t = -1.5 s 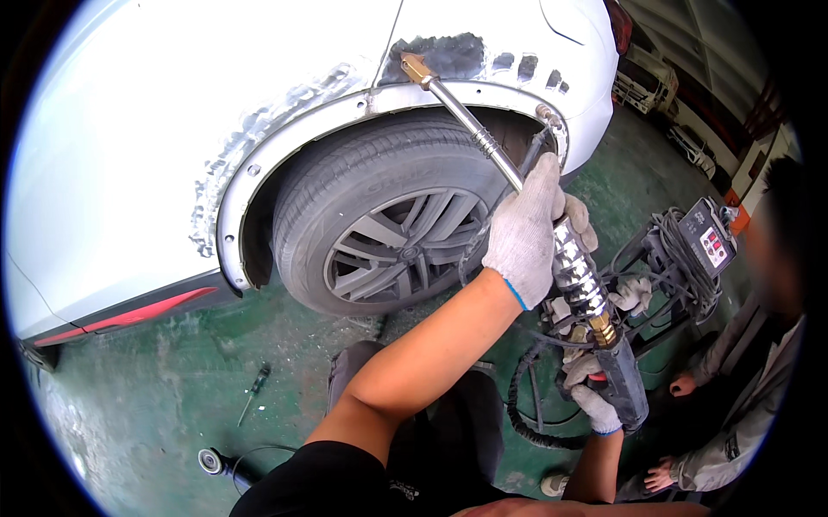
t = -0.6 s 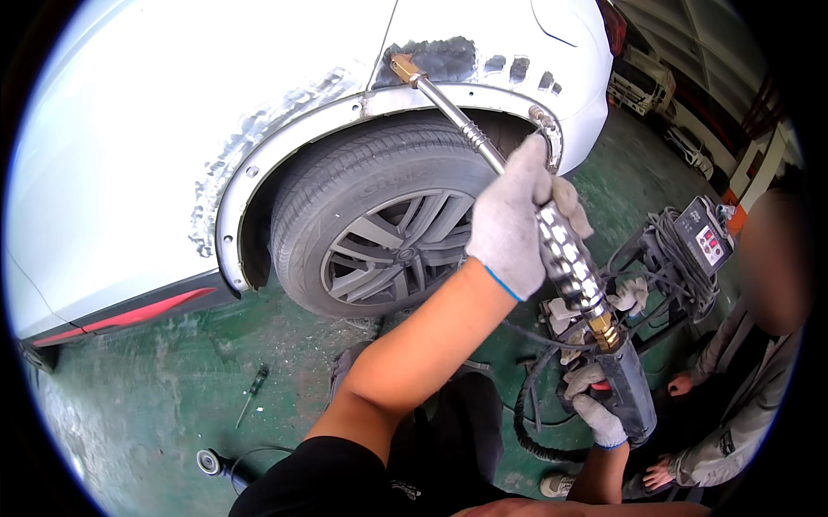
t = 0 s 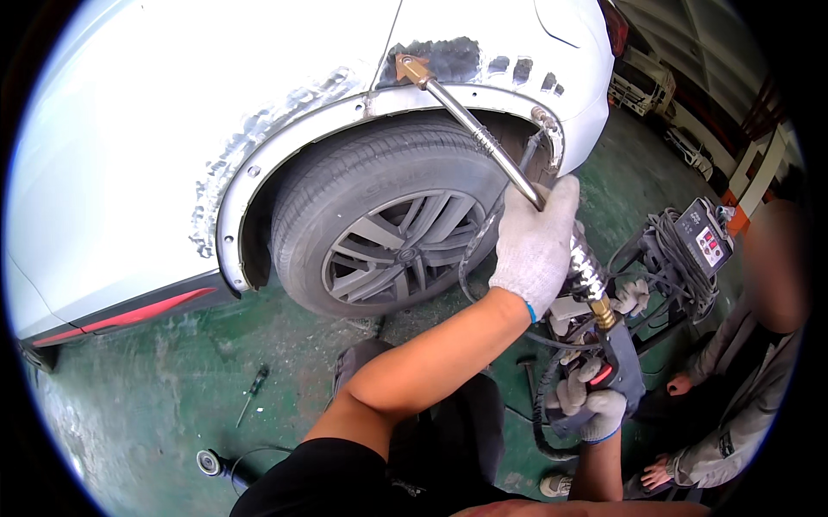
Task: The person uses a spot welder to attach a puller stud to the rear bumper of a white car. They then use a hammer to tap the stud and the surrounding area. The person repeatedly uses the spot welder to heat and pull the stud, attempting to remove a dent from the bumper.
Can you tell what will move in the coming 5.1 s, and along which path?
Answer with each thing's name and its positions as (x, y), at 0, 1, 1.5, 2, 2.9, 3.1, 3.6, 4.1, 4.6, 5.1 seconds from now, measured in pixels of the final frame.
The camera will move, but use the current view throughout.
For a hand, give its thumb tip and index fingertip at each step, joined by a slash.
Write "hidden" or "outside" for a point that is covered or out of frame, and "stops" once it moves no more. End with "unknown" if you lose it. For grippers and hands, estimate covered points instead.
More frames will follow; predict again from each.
spot welder gun with chrome slide hammer: (569, 246) (558, 242) (562, 247) (593, 282) (551, 267) (558, 258) (577, 249) (574, 252) (578, 246) (584, 255)
left hand: (562, 172)/(562, 209) (536, 167)/(539, 205) (511, 127)/(519, 170) (603, 214)/(595, 262) (553, 199)/(545, 227) (561, 188)/(554, 218) (558, 154)/(560, 193) (578, 191)/(574, 217) (567, 160)/(567, 193) (579, 183)/(577, 222)
right hand: (592, 398)/(587, 373) (566, 389)/(572, 378) (577, 402)/(584, 383) (596, 420)/(600, 407) (542, 402)/(544, 392) (548, 398)/(552, 387) (574, 403)/(581, 387) (580, 405)/(578, 379) (569, 405)/(575, 387) (571, 399)/(574, 388)

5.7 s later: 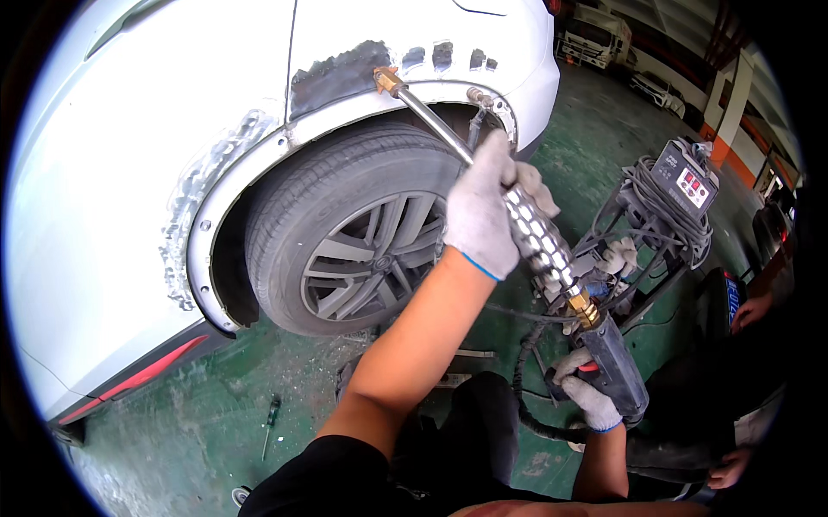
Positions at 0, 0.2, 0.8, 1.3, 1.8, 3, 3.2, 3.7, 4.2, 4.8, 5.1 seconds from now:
spot welder gun with chrome slide hammer: (537, 238) (532, 243) (559, 215) (565, 213) (571, 218) (544, 232) (544, 233) (536, 242) (544, 235) (529, 245) (532, 247)
left hand: (500, 141)/(506, 179) (506, 160)/(505, 209) (537, 143)/(546, 165) (538, 139)/(552, 162) (527, 124)/(543, 174) (519, 157)/(522, 190) (514, 151)/(519, 186) (519, 164)/(523, 199) (523, 160)/(528, 187) (522, 156)/(525, 192) (524, 183)/(524, 202)
right hand: (563, 385)/(569, 371) (567, 379)/(578, 365) (583, 369)/(582, 360) (592, 371)/(593, 362) (601, 366)/(612, 353) (568, 378)/(570, 363) (569, 380)/(571, 367) (569, 379)/(572, 365) (568, 379)/(567, 363) (565, 368)/(578, 354) (558, 380)/(554, 365)

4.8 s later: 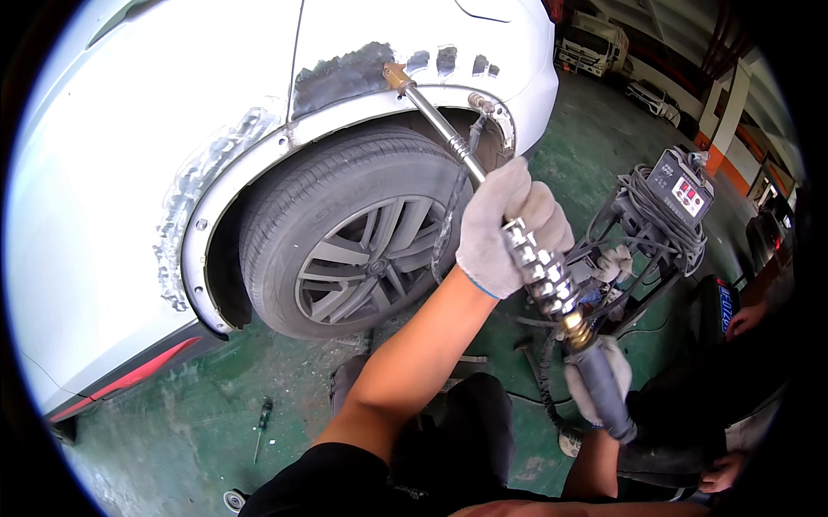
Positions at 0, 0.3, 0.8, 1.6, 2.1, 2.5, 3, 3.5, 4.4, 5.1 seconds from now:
spot welder gun with chrome slide hammer: (529, 251) (532, 253) (523, 251) (522, 258) (522, 262) (527, 256) (527, 253) (515, 262) (524, 260) (523, 250)
left hand: (526, 163)/(528, 198) (525, 190)/(525, 208) (500, 164)/(504, 198) (517, 199)/(518, 218) (502, 183)/(500, 218) (515, 207)/(514, 220) (506, 185)/(514, 210) (506, 181)/(517, 205) (494, 184)/(496, 215) (510, 192)/(510, 210)
right hand: (562, 374)/(575, 360) (555, 385)/(551, 370) (545, 395)/(553, 371) (542, 391)/(542, 376) (546, 390)/(551, 374) (549, 393)/(546, 371) (541, 392)/(541, 376) (550, 377)/(559, 362) (548, 392)/(555, 376) (539, 393)/(544, 370)

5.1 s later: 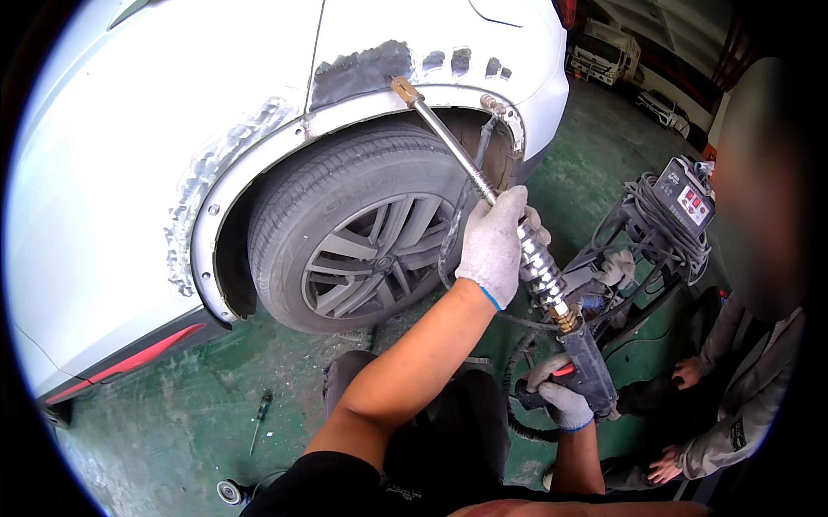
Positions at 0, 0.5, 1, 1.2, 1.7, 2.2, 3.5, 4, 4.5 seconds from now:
spot welder gun with chrome slide hammer: (529, 248) (529, 247) (534, 248) (531, 247) (536, 247) (543, 259) (540, 260) (529, 247) (518, 254)
left hand: (518, 190)/(518, 208) (509, 172)/(513, 196) (535, 196)/(529, 209) (528, 188)/(523, 202) (507, 163)/(520, 193) (536, 191)/(536, 224) (526, 181)/(523, 220) (495, 145)/(496, 192) (491, 161)/(504, 212)
right hand: (540, 392)/(546, 369) (544, 396)/(552, 370) (555, 391)/(545, 377) (544, 390)/(544, 366) (547, 393)/(556, 367) (553, 398)/(553, 382) (556, 388)/(562, 367) (555, 386)/(561, 352) (563, 369)/(572, 353)

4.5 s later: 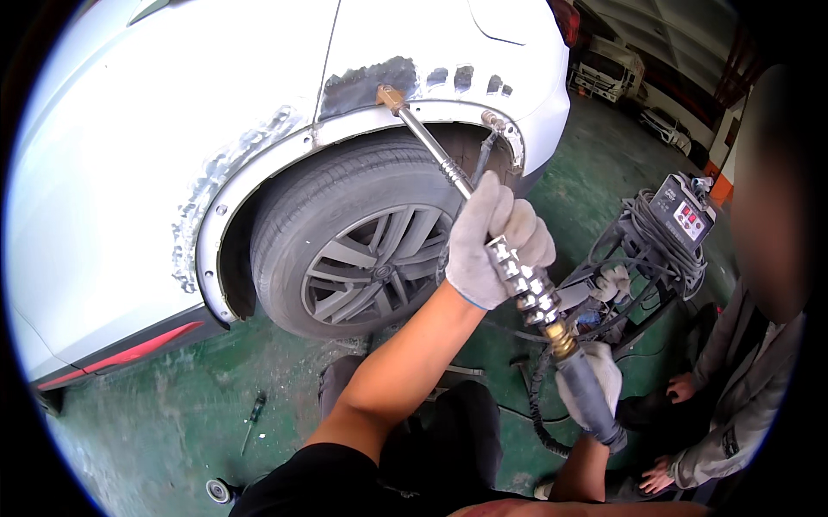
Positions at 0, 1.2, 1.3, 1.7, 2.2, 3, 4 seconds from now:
spot welder gun with chrome slide hammer: (515, 265) (536, 257) (539, 260) (538, 257) (520, 265) stops
left hand: (492, 175)/(502, 224) (503, 171)/(507, 204) (507, 184)/(508, 217) (529, 208)/(527, 216) (498, 182)/(502, 211) (518, 217)/(513, 229) (514, 214)/(510, 231)
right hand: (557, 379)/(567, 364) (572, 379)/(579, 366) (580, 374)/(590, 363) (554, 403)/(556, 374) (532, 411)/(539, 387) (531, 406)/(530, 384) (533, 399)/(535, 385)

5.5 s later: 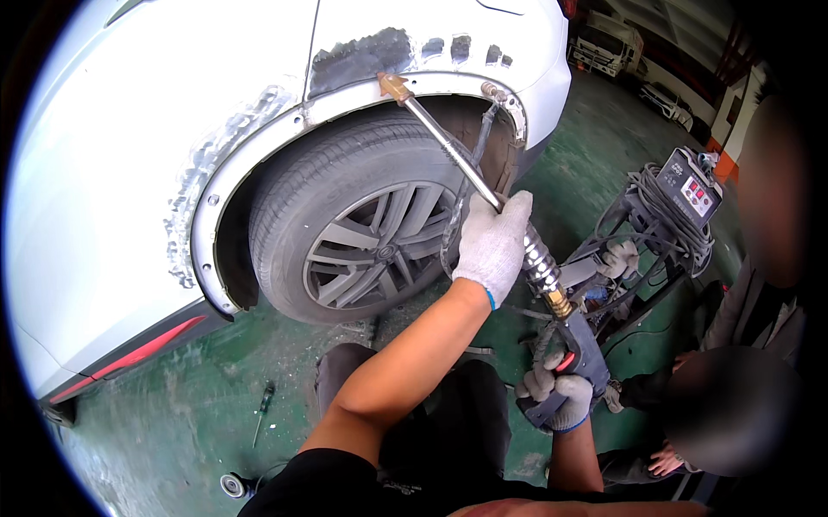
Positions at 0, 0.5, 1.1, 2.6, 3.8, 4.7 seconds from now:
spot welder gun with chrome slide hammer: (529, 244) (531, 242) (505, 263) (553, 232) (543, 240) (529, 239)
left hand: (526, 192)/(520, 207) (523, 184)/(525, 203) (505, 174)/(501, 217) (555, 177)/(550, 189) (536, 179)/(534, 192) (500, 154)/(511, 189)
right hand: (557, 384)/(552, 359) (546, 384)/(550, 365) (538, 378)/(547, 362) (557, 380)/(556, 358) (552, 381)/(559, 355) (549, 385)/(553, 373)

